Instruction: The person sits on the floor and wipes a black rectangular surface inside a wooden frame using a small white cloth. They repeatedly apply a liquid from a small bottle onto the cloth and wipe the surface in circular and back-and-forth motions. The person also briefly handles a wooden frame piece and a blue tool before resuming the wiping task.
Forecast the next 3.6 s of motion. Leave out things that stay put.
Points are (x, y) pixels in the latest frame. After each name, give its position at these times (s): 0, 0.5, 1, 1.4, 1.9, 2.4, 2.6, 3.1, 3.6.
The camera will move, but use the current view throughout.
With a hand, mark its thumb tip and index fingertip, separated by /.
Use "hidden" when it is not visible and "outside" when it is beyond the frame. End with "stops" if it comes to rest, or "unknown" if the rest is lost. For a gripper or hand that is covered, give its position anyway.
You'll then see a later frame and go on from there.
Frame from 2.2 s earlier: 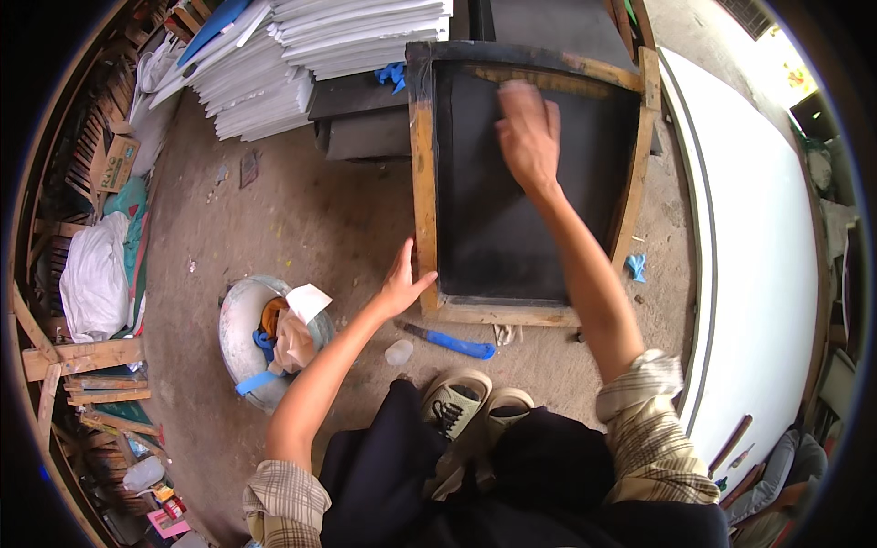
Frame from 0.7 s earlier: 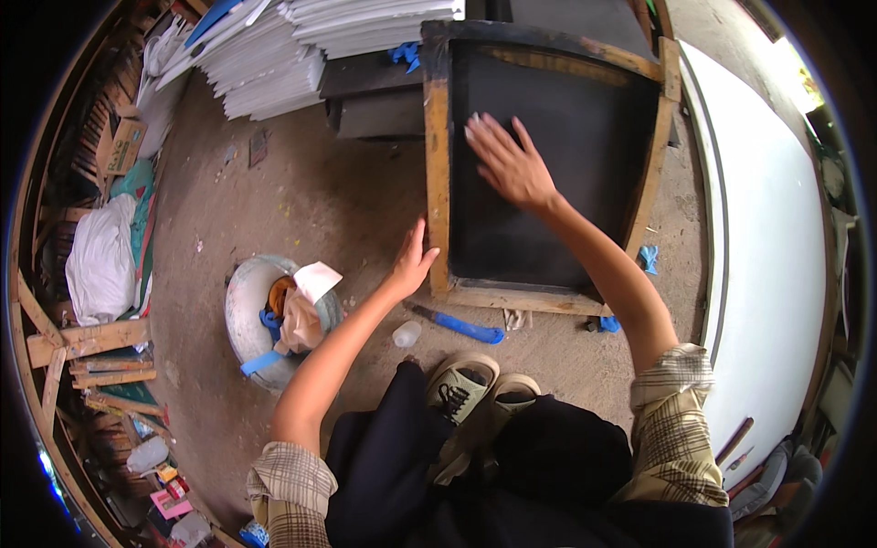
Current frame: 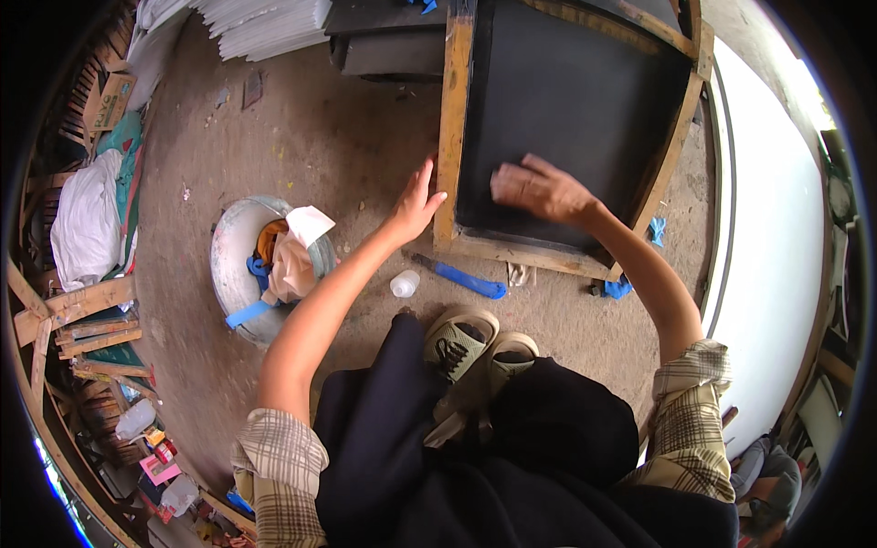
wooden frame with black screen: (569, 121) (563, 129) (561, 134) (563, 135) (567, 140) (574, 142) (574, 142) (572, 142) (586, 149)
small white cloth: (476, 170) (468, 233) hidden hidden hidden hidden hidden (593, 257) (571, 253)
right hand: (524, 195)/(496, 188) (507, 239)/(476, 230) (570, 242)/(538, 242) (543, 242)/(513, 235) (566, 247)/(551, 233) (539, 250)/(522, 233) (578, 257)/(565, 244) (595, 268)/(594, 255) (575, 277)/(566, 255)

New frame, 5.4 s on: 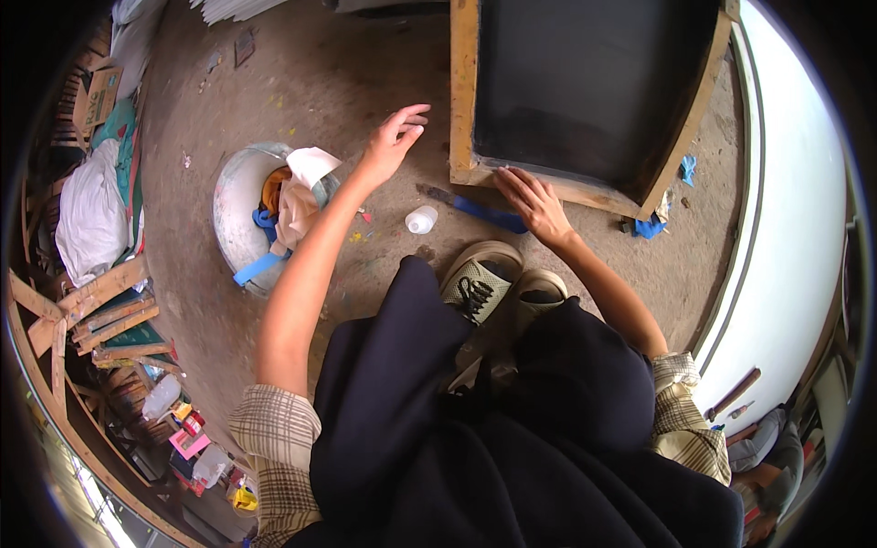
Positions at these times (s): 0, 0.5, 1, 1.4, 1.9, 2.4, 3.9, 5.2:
wooden frame with black screen: (586, 71) (586, 71) (586, 71) (586, 71) (586, 71) (586, 71) (586, 71) (635, 51)
small white cloth: (502, 170) hidden hidden hidden hidden hidden hidden (693, 116)
left hand: (422, 128)/(428, 108) (409, 122)/(413, 105) (394, 113)/(398, 107) (376, 108)/(386, 104) (364, 103)/(379, 99) (352, 106)/(369, 101) (381, 109)/(390, 96) outside
right hand: (521, 203)/(502, 176) (492, 195)/(472, 191) (482, 145)/(456, 137) outside (479, 104)/(461, 103) (468, 176)/(463, 175) (487, 41)/(462, 37) (698, 115)/(683, 113)

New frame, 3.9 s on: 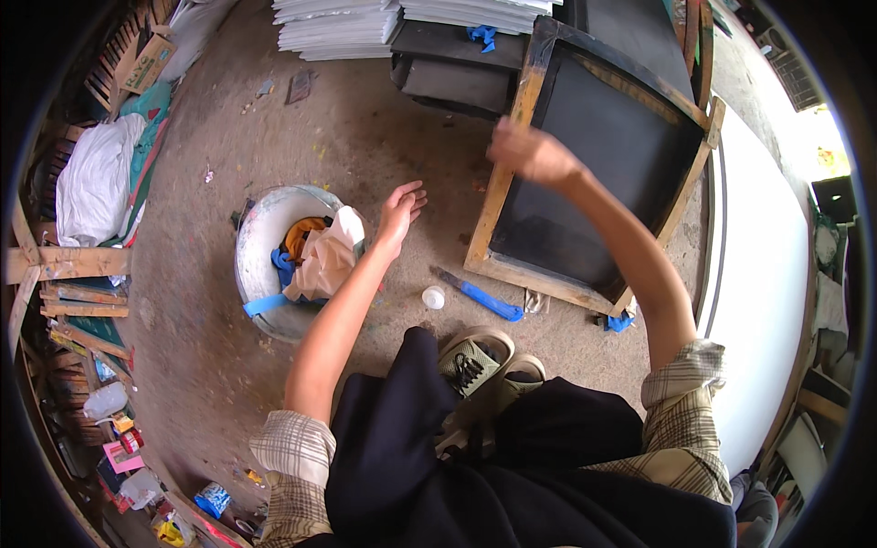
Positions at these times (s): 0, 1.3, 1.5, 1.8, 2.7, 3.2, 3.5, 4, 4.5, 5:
wooden frame with black screen: (598, 171) (633, 182) (679, 167) (690, 176) (766, 328) (742, 279) (744, 247) (712, 251) (531, 110) (536, 139)
small white cloth: hidden (659, 225) (700, 219) (727, 210) hidden hidden hidden hidden (633, 225) hidden
left hand: (414, 192)/(421, 183) (492, 72)/(471, 76) (472, 48)/(447, 48) (445, 54)/(418, 58) unknown
right hand: (517, 155)/(500, 148) (668, 226)/(656, 226) (708, 226)/(696, 222) (735, 224)/(728, 218) (786, 116)/(785, 90) (705, 223)/(707, 206) (729, 126)/(738, 102) (685, 245)/(698, 231) (628, 224)/(622, 214) (649, 151)/(648, 135)

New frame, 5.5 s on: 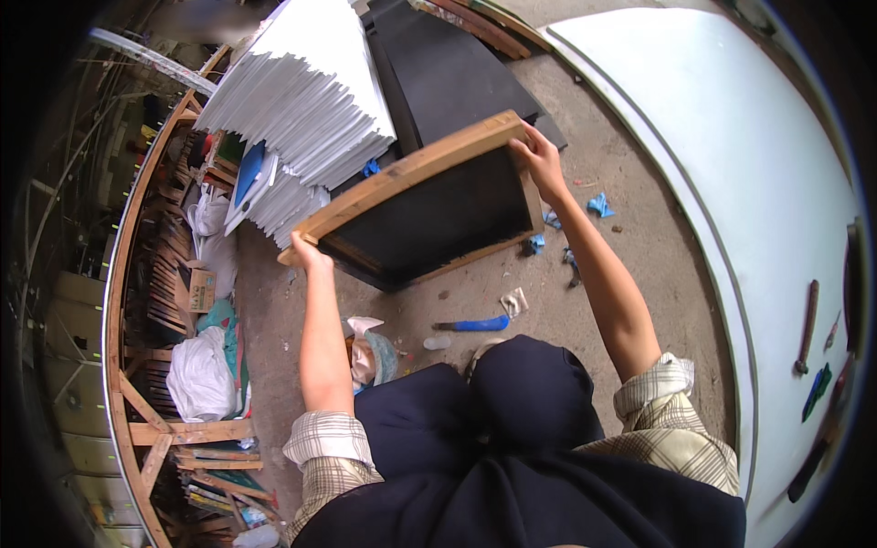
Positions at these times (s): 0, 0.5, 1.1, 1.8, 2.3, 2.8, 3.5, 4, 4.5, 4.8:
wooden frame with black screen: (418, 208) (431, 215) (446, 209) (451, 215) (467, 205) stops
small white cloth: hidden hidden (528, 176) (568, 205) (553, 213) (538, 221) (535, 166) (530, 156) (531, 171) (534, 175)
left hand: (278, 232)/(283, 235) (355, 184)/(337, 187) (454, 171)/(428, 151) (447, 172)/(420, 153) stops
right hand: (498, 141)/(502, 121) (509, 150)/(516, 129) (539, 196)/(538, 178) (545, 191)/(539, 197) (562, 211)/(560, 201) (541, 222)/(542, 223) (536, 195)/(532, 183) (528, 169)/(521, 163) (525, 182)/(523, 169) (526, 186)/(528, 181)

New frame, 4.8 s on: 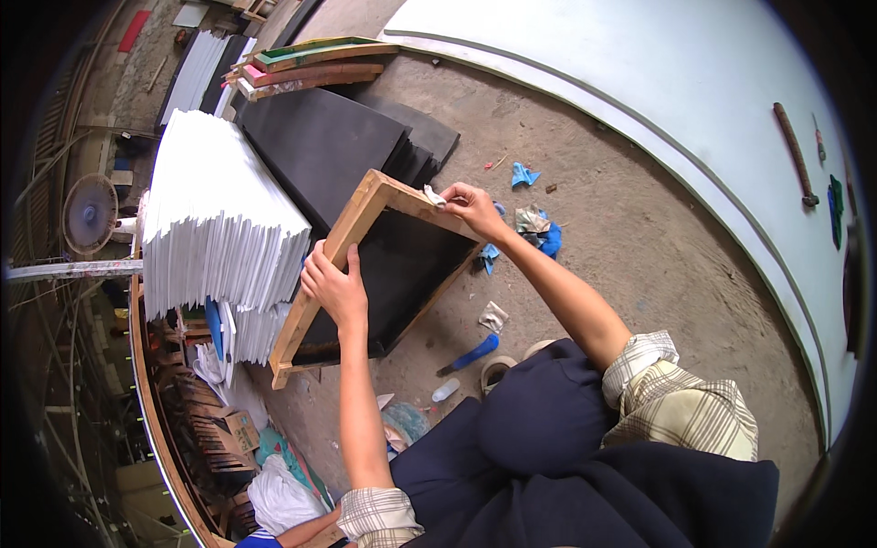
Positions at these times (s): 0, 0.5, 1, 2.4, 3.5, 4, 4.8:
wooden frame with black screen: (386, 269) (382, 277) (384, 274) hidden (359, 303) (355, 315) (344, 314)
small white cloth: (434, 196) (395, 188) (453, 185) (483, 223) (355, 192) hidden hidden
right hand: (437, 208)/(436, 201) (423, 211)/(410, 193) (449, 188)/(452, 174) (491, 227)/(484, 217) (365, 185)/(351, 178) (319, 291)/(295, 292) (313, 280)/(259, 282)

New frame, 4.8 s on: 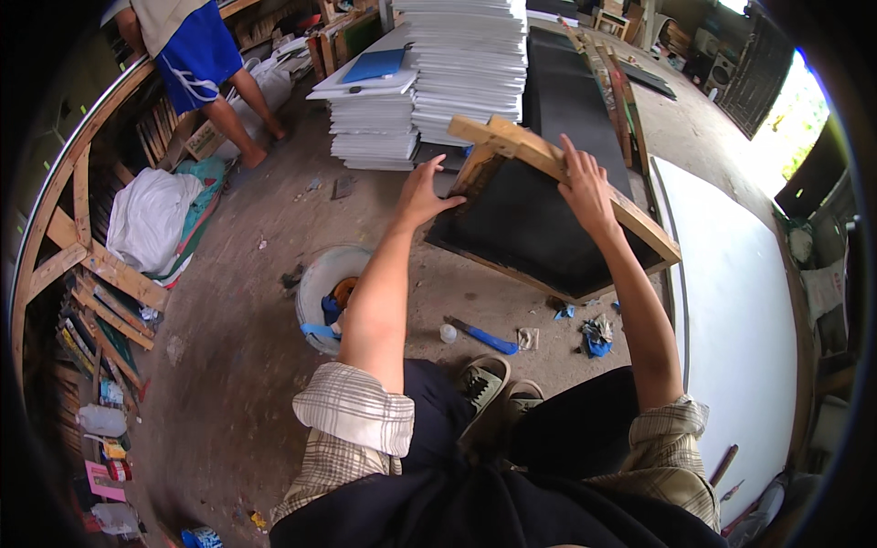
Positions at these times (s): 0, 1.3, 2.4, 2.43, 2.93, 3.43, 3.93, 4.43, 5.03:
wooden frame with black screen: (545, 219) (584, 223) (583, 226) (581, 225) (586, 223) (582, 219) (586, 220) (583, 222) (576, 226)
small white cloth: hidden (685, 180) (612, 157) (618, 157) (553, 149) (575, 148) (640, 152) (626, 150) (609, 147)
left hand: (463, 198)/(441, 157) (556, 166)/(525, 138) (567, 175)/(538, 149) (568, 176)/(540, 145) (550, 171)/(518, 139) (546, 173)/(518, 143) (552, 173)/(523, 147) (523, 174)/(505, 137) (532, 183)/(522, 146)
right hand: (563, 185)/(564, 138) (687, 185)/(687, 177) (638, 181)/(625, 163) (646, 182)/(632, 164) (572, 176)/(561, 153) (584, 173)/(574, 152) (642, 174)/(634, 154) (525, 168)/(512, 140) (626, 170)/(613, 150)

